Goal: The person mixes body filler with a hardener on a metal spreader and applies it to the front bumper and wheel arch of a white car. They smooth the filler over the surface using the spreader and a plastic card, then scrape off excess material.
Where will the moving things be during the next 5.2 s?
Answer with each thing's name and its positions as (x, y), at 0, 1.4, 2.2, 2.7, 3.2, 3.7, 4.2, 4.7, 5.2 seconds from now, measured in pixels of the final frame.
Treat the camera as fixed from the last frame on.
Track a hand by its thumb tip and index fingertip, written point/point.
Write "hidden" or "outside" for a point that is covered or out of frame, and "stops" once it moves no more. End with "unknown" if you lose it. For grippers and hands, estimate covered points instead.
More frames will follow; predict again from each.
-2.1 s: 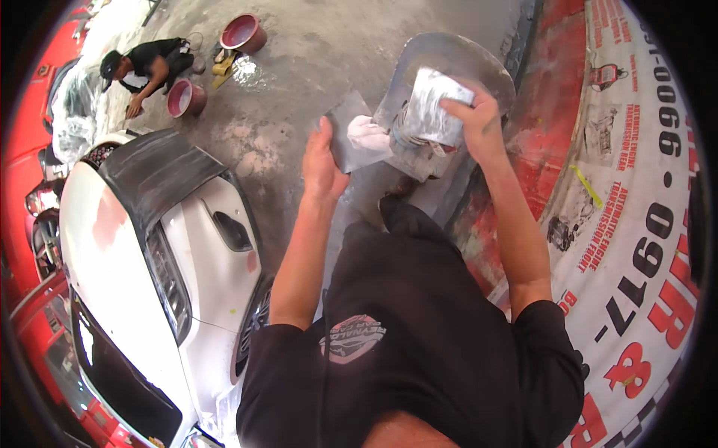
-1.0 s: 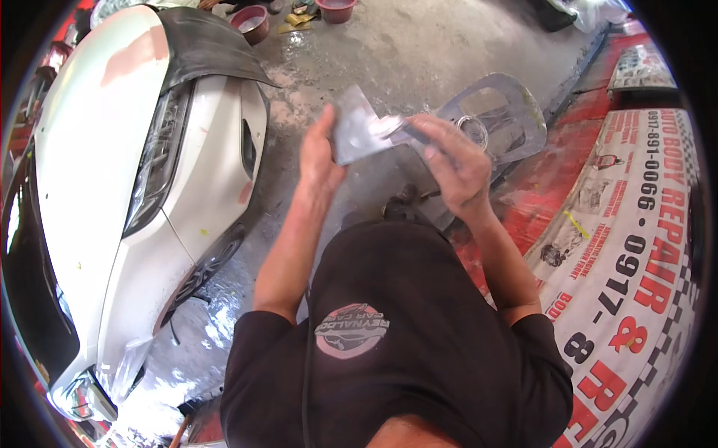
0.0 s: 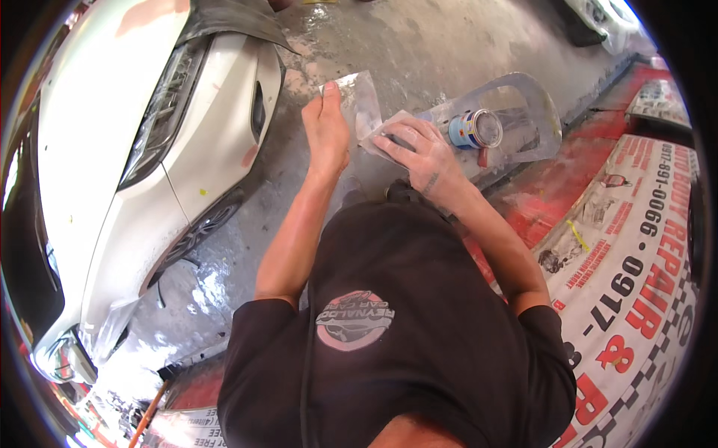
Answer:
metal spreader plate with filler: (355, 103) (354, 106) (361, 119) (364, 114) (361, 116) (366, 111) (379, 127) (356, 115) (360, 123)
metal spreader with black grip: (393, 137) (396, 144) (428, 91) (407, 113) (389, 138) (406, 116) (406, 102) (390, 150) (405, 139)
left hand: (328, 85)/(345, 105) (315, 84)/(335, 94) (340, 96)/(351, 93) (352, 96)/(361, 97) (351, 96)/(361, 98) (338, 92)/(353, 90) (342, 88)/(363, 101) (330, 90)/(347, 100) (342, 103)/(361, 99)
right hand: (403, 157)/(380, 141) (412, 165)/(385, 148) (441, 136)/(417, 109) (421, 151)/(392, 132) (403, 165)/(376, 149) (425, 154)/(403, 123) (433, 126)/(407, 100) (406, 173)/(380, 157) (417, 158)/(391, 136)

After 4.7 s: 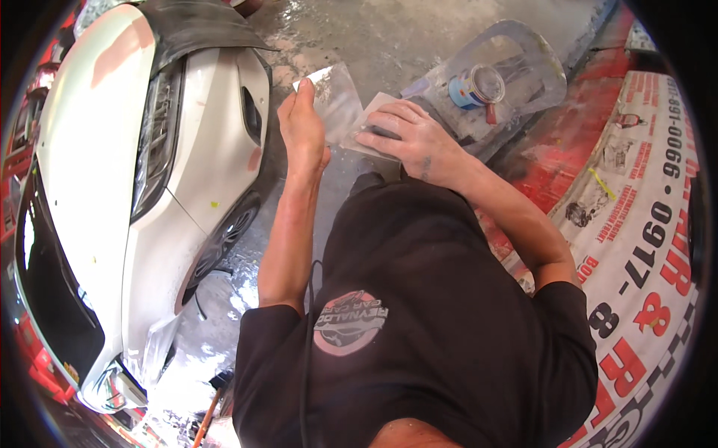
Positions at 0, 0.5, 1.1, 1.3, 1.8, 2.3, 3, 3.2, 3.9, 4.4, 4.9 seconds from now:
metal spreader plate with filler: (333, 99) (340, 106) (328, 91) (328, 87) (345, 107) (374, 116) (355, 104) (337, 92) (351, 96) (353, 99) (310, 76)
metal spreader with black grip: (376, 127) (385, 112) (360, 107) (372, 117) (386, 111) (407, 71) (365, 84) (368, 115) (397, 110) (362, 69) (365, 105)
left hand: (299, 81)/(320, 86) (316, 91)/(336, 82) (296, 76)/(321, 86) (285, 75)/(307, 75) (321, 90)/(342, 85) (356, 83)/(370, 77) (324, 59)/(348, 83) (309, 68)/(329, 89) (325, 80)/(349, 74) (312, 67)/(322, 90) (274, 72)/(286, 76)
right hand: (399, 147)/(366, 136) (404, 129)/(367, 112) (375, 133)/(347, 118) (392, 139)/(361, 124) (402, 137)/(369, 121) (418, 62)/(408, 50) (399, 103)/(371, 86) (389, 134)/(359, 123) (409, 128)/(384, 107) (405, 85)/(374, 66) (392, 122)/(361, 109)

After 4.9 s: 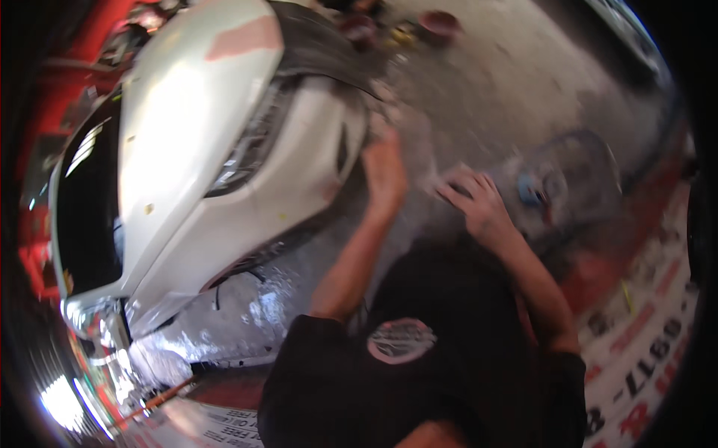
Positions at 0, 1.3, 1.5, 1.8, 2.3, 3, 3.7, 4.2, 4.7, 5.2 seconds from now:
metal spreader plate with filler: (413, 146) (501, 203) (486, 203) (477, 197) (502, 183) (406, 180) (401, 189) (428, 182) (438, 185) (438, 187)
metal spreader with black grip: (449, 185) (516, 174) (495, 179) (481, 178) (506, 153) (400, 132) (384, 142) (412, 133) (425, 137) (424, 141)
red hardener tube: (546, 215) (546, 215) (546, 215) (543, 203) (598, 191) (524, 118) (497, 153) (505, 173) (501, 178) (497, 183)
left hand: (386, 132)/(392, 137) (499, 181)/(500, 182) (486, 183)/(482, 184) (477, 180)/(471, 183) (499, 165)/(496, 166) (388, 170)/(391, 159) (378, 182)/(381, 166) (406, 172)/(412, 160) (419, 170)/(428, 162) (420, 172)/(431, 164)
right hand: (465, 206)/(445, 187) (546, 203)/(539, 194) (559, 235)/(559, 231) (537, 212)/(541, 213) (594, 201)/(592, 199) (524, 118)/(516, 97) (492, 118)/(471, 131) (492, 135)/(479, 153) (479, 153)/(475, 160) (472, 156)/(472, 164)

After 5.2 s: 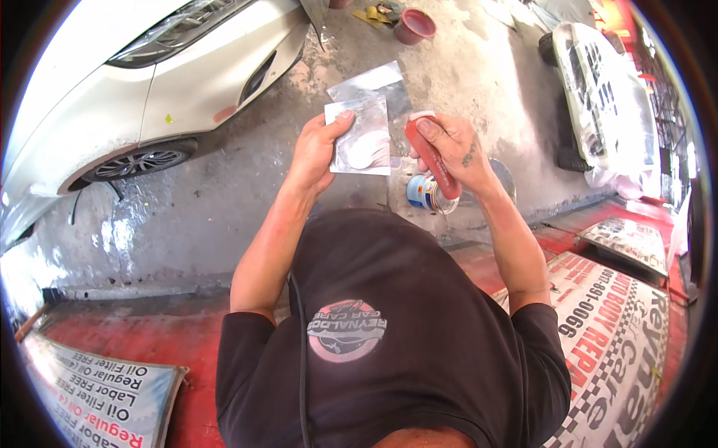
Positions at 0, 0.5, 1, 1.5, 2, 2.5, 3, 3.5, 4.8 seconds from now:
metal spreader plate with filler: (360, 137) (361, 135) (364, 135) (365, 137) (371, 138) (376, 138) (380, 155) (393, 159) (248, 129)
metal spreader with black grip: (370, 86) (371, 86) (377, 85) (379, 86) (388, 89) (397, 91) (403, 131) (405, 140) (263, 159)
red hardener tube: (432, 156) (435, 150) (433, 144) (430, 140) (425, 136) (424, 130) (485, 237) (416, 232) hidden
right hand: (421, 119)/(410, 129) (418, 139)/(417, 138) (411, 130)/(410, 135) (403, 126)/(396, 127) (403, 129)/(395, 131) (434, 135)/(427, 124) (491, 237)/(489, 237) (411, 239)/(406, 239) (282, 176)/(255, 160)

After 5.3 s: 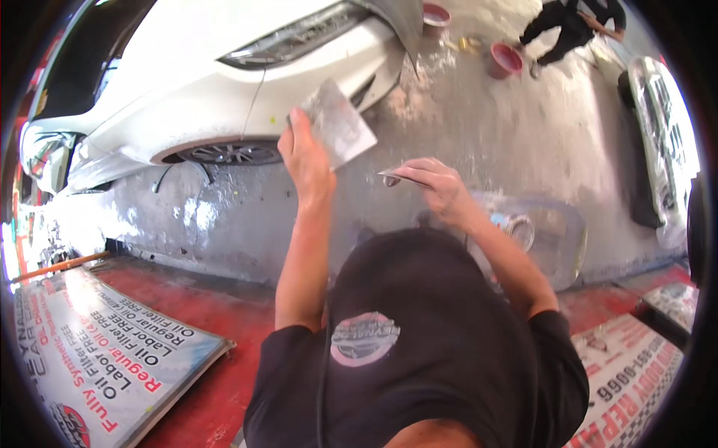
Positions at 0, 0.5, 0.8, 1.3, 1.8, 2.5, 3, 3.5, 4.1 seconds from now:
metal spreader plate with filler: (334, 125) (356, 166) (325, 145) (309, 166) (317, 181) (305, 176) (292, 175) (299, 181) (297, 174)
metal spreader with black grip: (398, 176) (388, 153) (356, 112) (340, 179) (332, 183) (331, 188) (335, 172) (350, 152) (337, 187)
left hand: (300, 112)/(319, 105) (331, 159)/(344, 147) (285, 135)/(302, 127) (275, 154)/(296, 149) (289, 171)/(302, 152) (276, 169)/(296, 163) (267, 167)/(281, 153) (269, 171)/(286, 160) (261, 168)/(278, 157)
right hand: (423, 191)/(398, 171) (414, 181)/(381, 166) (389, 128)/(355, 116) (365, 195)/(332, 189) (369, 190)/(331, 181) (349, 208)/(314, 199) (371, 202)/(337, 184) (381, 175)/(348, 152) (366, 204)/(333, 196)

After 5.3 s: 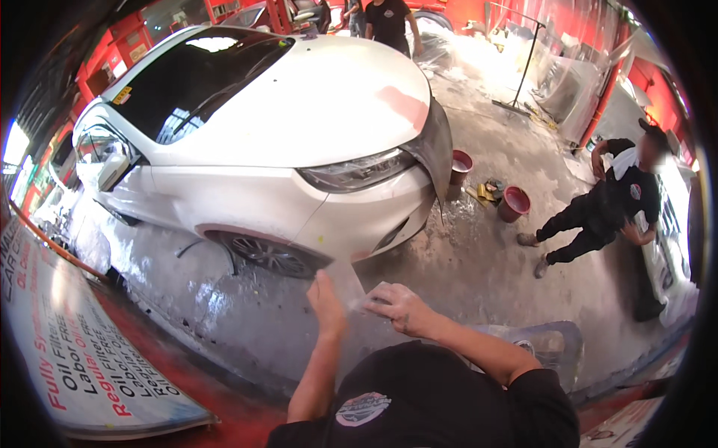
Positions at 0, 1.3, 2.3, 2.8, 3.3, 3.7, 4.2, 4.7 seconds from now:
metal spreader plate with filler: (344, 284) (359, 284) (327, 287) (339, 261) (365, 259) (344, 265) (349, 281) (339, 286)
metal spreader with black grip: (375, 298) (383, 296) (409, 245) (393, 224) (391, 274) (394, 271) (398, 263) (375, 305)
left hand: (316, 270)/(334, 269) (338, 266)/(354, 270) (307, 280)/(318, 269) (307, 255)/(322, 246) (340, 242)/(358, 243) (320, 252)/(334, 246) (326, 267)/(343, 262) (313, 270)/(331, 267)
right hand: (389, 315)/(365, 306) (398, 321)/(372, 304) (404, 247)/(399, 225) (407, 234)/(381, 218) (400, 295)/(377, 281) (412, 287)/(394, 274) (421, 283)/(395, 268) (396, 317)/(370, 310)

